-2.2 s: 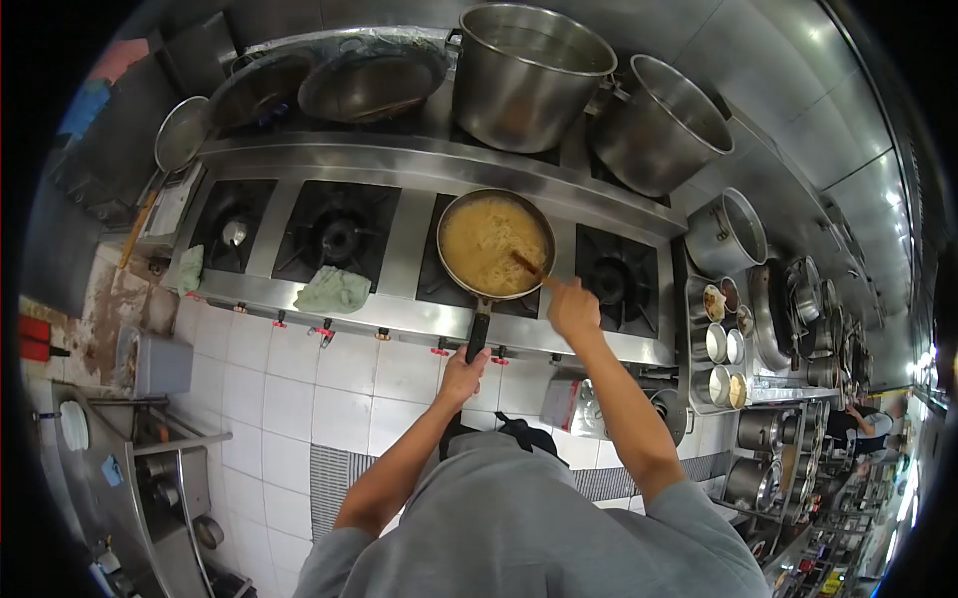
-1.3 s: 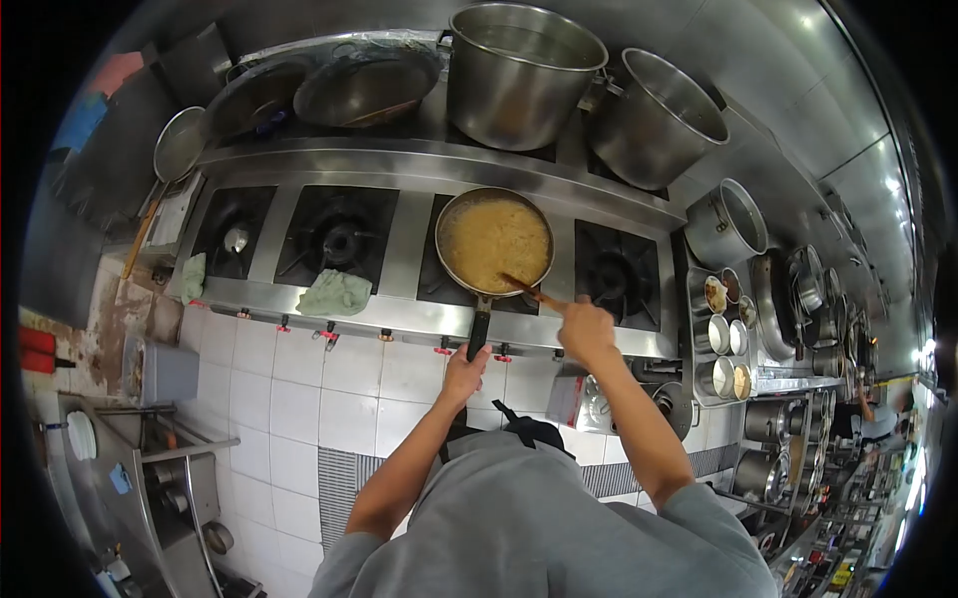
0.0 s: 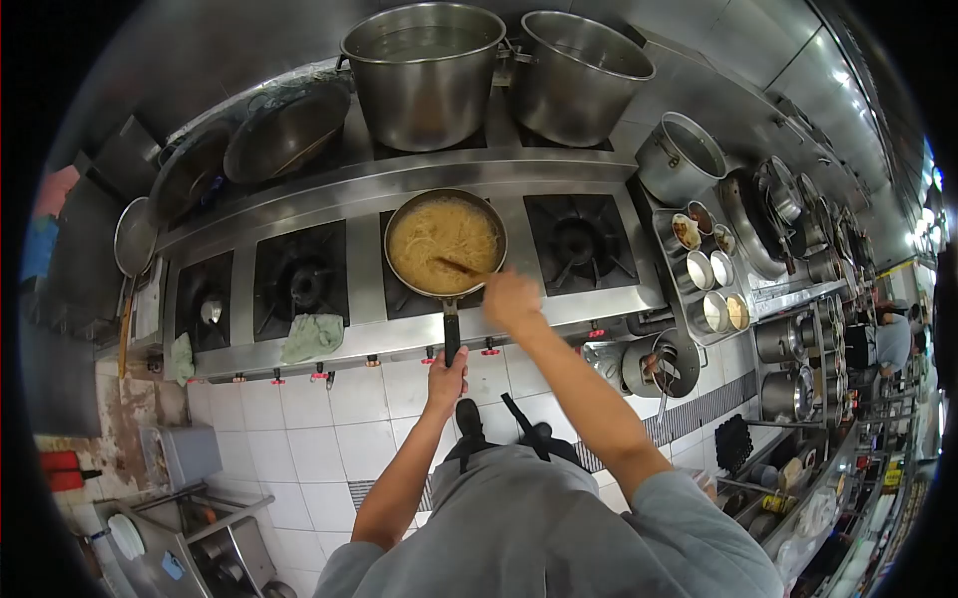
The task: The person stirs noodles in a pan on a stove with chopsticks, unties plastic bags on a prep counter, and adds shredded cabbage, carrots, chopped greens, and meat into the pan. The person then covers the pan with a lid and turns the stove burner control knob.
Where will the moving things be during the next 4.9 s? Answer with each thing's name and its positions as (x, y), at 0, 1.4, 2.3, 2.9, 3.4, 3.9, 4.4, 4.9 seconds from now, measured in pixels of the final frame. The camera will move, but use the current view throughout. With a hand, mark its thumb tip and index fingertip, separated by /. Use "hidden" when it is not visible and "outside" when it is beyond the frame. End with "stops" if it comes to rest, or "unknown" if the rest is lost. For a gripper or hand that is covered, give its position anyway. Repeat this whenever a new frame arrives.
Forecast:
long wooden chopsticks: (476, 277) (469, 284) (615, 310) (720, 453) (751, 317) (737, 288) stops
left hand: (465, 348)/(464, 357) (466, 347)/(465, 357) (440, 347)/(454, 353) (484, 462)/(473, 461) (554, 404)/(545, 401) (546, 387)/(535, 386) (664, 375)/(667, 372) (679, 470)/(681, 466)
right hand: (493, 288)/(497, 284) (492, 297)/(495, 297) (645, 391)/(656, 365) (712, 482)/(716, 476) (763, 348)/(763, 338) (759, 378)/(765, 373) (569, 578)/(562, 578) (541, 566)/(537, 566)

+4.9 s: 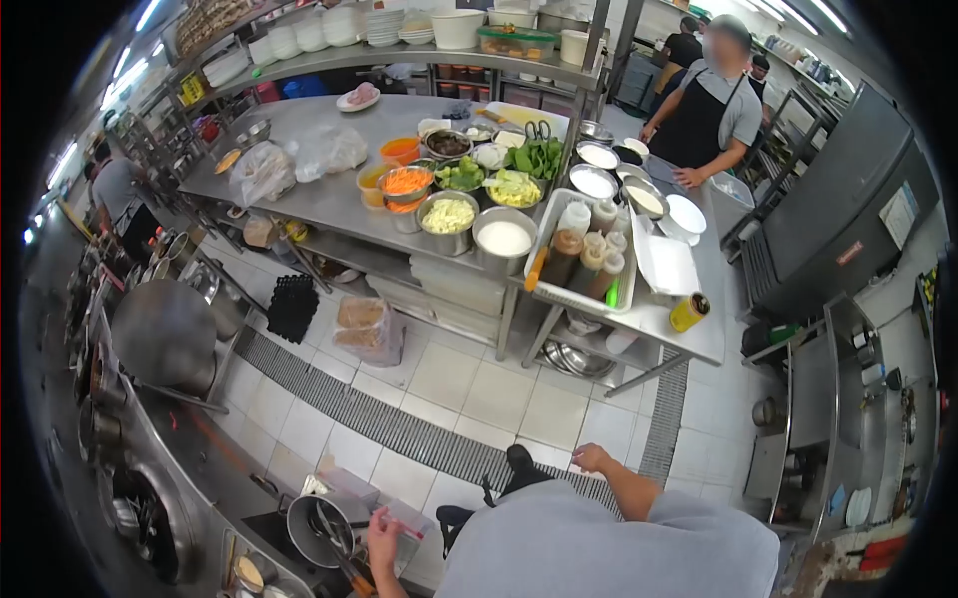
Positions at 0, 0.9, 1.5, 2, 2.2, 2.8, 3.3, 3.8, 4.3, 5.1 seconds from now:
small clear plastic bag of food: (331, 152) (331, 152) (331, 152) (331, 152) (331, 152) (331, 152) (331, 152) (332, 144) (316, 133) (340, 150)
left hand: (391, 520)/(383, 509) (435, 504)/(437, 507) (344, 434)/(343, 425) (366, 474)/(360, 474) (375, 477)/(378, 476) (190, 288)/(189, 286) (235, 174)/(240, 159) (222, 143)/(229, 122) (323, 133)/(331, 121) (335, 155)/(342, 137)
right hand: (571, 463)/(572, 456) (567, 400)/(568, 397) (449, 333)/(450, 328) (322, 283)/(322, 282) (317, 285)/(315, 283) (282, 186)/(283, 178) (299, 148)/(306, 123) (324, 156)/(338, 139) (307, 120)/(318, 111) (329, 148)/(335, 140)

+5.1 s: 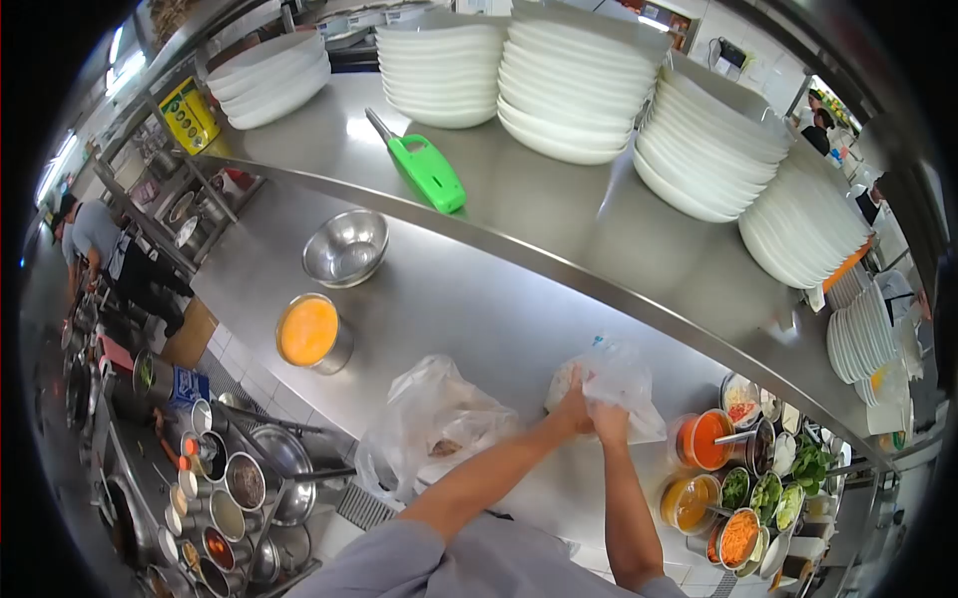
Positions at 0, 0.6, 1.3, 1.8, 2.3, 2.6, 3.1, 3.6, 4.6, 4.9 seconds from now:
small clear plastic bag of food: (602, 392) (599, 399) (593, 424) (600, 418) (581, 414) (581, 413) (578, 416) (579, 419) (579, 495) (468, 482)
large translucent plastic bag of food: (436, 428) (436, 428) (436, 428) (436, 428) (436, 428) (436, 428) (436, 428) (436, 428) (446, 439) (429, 451)
left hand: (610, 424)/(613, 376) (610, 389)/(613, 363) (618, 406)/(643, 410) (615, 414)/(616, 366) (608, 396)/(618, 361) (610, 396)/(627, 365) (597, 392)/(609, 377) (600, 395)/(602, 394) (383, 454)/(377, 443) (376, 444)/(385, 431)
right hand: (587, 391)/(598, 377) (651, 368)/(642, 361) (640, 368)/(630, 370) (630, 434)/(631, 419) (607, 402)/(616, 377) (610, 400)/(615, 382) (603, 394)/(617, 381) (612, 407)/(618, 392) (618, 476)/(625, 480) (483, 438)/(492, 446)

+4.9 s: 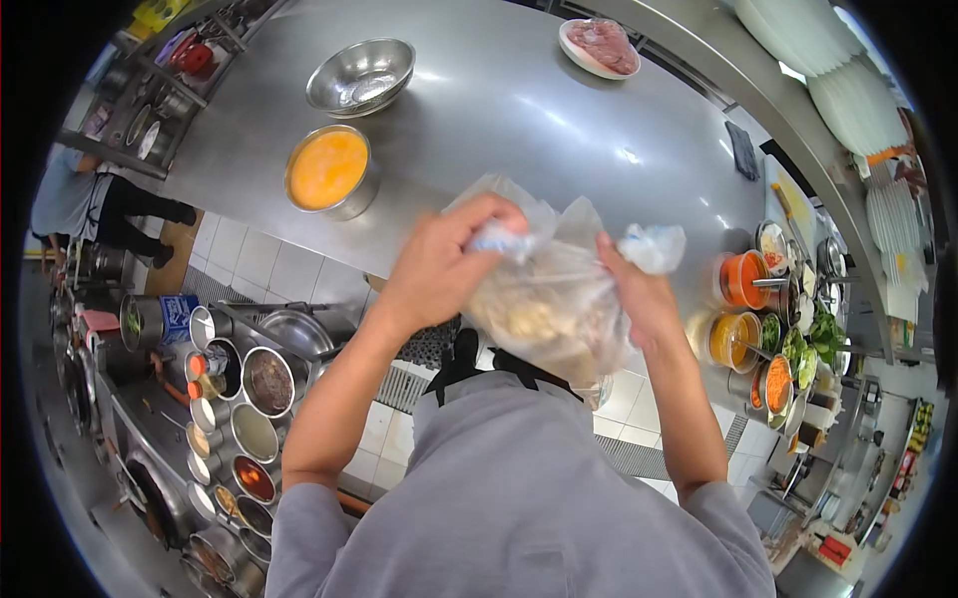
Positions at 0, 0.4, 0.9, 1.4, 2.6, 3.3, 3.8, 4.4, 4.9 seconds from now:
small clear plastic bag of food: (566, 302) (538, 241) (547, 238) (512, 234) hidden hidden hidden hidden hidden
large translucent plastic bag of food: (524, 266) (523, 255) (528, 237) (510, 229) (559, 236) (560, 245) (553, 250) (546, 256) (553, 241)
left hand: (499, 244)/(508, 226) (480, 174)/(489, 172) (539, 203)/(530, 160) (503, 167)/(498, 166) (543, 126)/(511, 127) (639, 250)/(649, 205) (626, 252)/(648, 198) (588, 180)/(593, 172) (577, 188)/(561, 189)
right hand: (608, 234)/(610, 248) (544, 160)/(550, 175) (536, 166)/(527, 164) (564, 230)/(555, 211) (729, 209)/(718, 217) (680, 190)/(658, 184) (631, 227)/(620, 216) (610, 226)/(601, 205) (639, 242)/(641, 233)

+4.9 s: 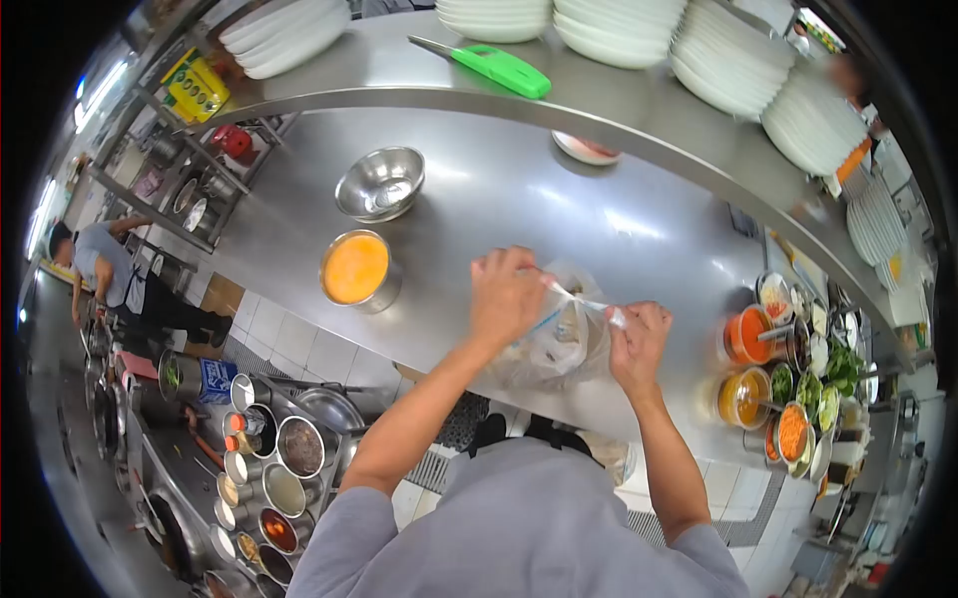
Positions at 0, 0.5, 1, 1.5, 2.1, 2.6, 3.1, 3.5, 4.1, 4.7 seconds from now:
large translucent plastic bag of food: (546, 329) (552, 344) (556, 354) (554, 352) (559, 351) (556, 351) (557, 342) stops
left hand: (549, 283)/(538, 285) (573, 264)/(569, 283) (582, 331)/(575, 324) (606, 322)/(587, 316) (589, 351)/(589, 346) (582, 344)/(584, 337) (589, 343)/(592, 332) (593, 351)/(605, 338) (582, 339)/(582, 335) (561, 303)/(560, 297)
right hand: (612, 322)/(613, 314) (643, 288)/(628, 308) (628, 318)/(611, 326) (596, 334)/(588, 339) (609, 340)/(603, 329) (606, 359)/(596, 349) (602, 360)/(598, 345) (605, 364)/(601, 351) (602, 355)/(601, 345) (600, 359)/(599, 354)

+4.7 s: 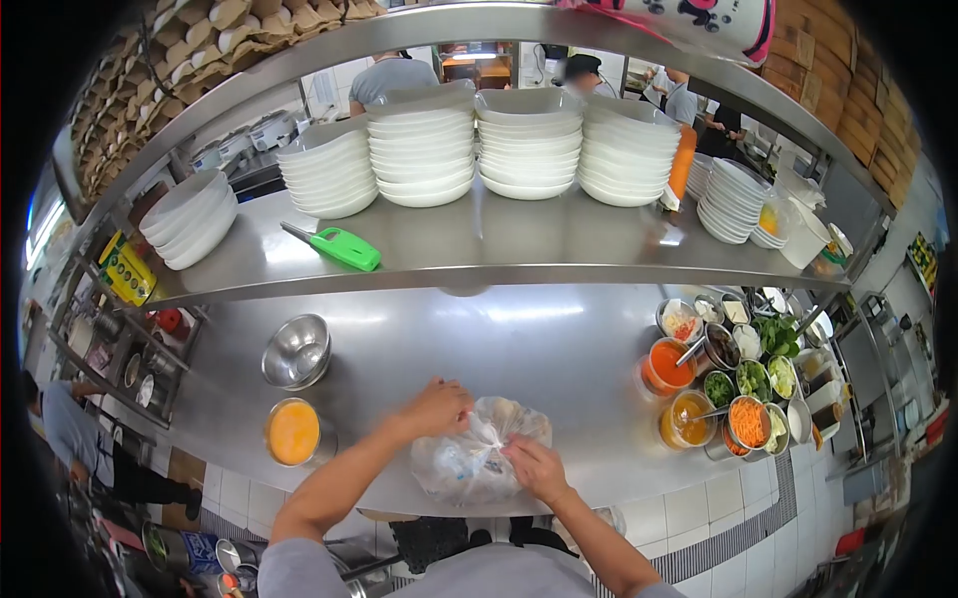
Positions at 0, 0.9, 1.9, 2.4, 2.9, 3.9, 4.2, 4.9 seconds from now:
left hand: (463, 420)/(462, 415) (474, 403)/(471, 426) (492, 417)/(492, 409) (487, 424)/(483, 412) (422, 417)/(416, 400) (465, 488)/(459, 482) (466, 480)/(456, 463) (504, 461)/(446, 467)
right hand: (512, 455)/(508, 450) (504, 447)/(513, 448) (506, 449)/(511, 443) (510, 444)/(518, 448) (540, 459)/(552, 452) (565, 539)/(559, 538) (629, 592)/(636, 587) outside

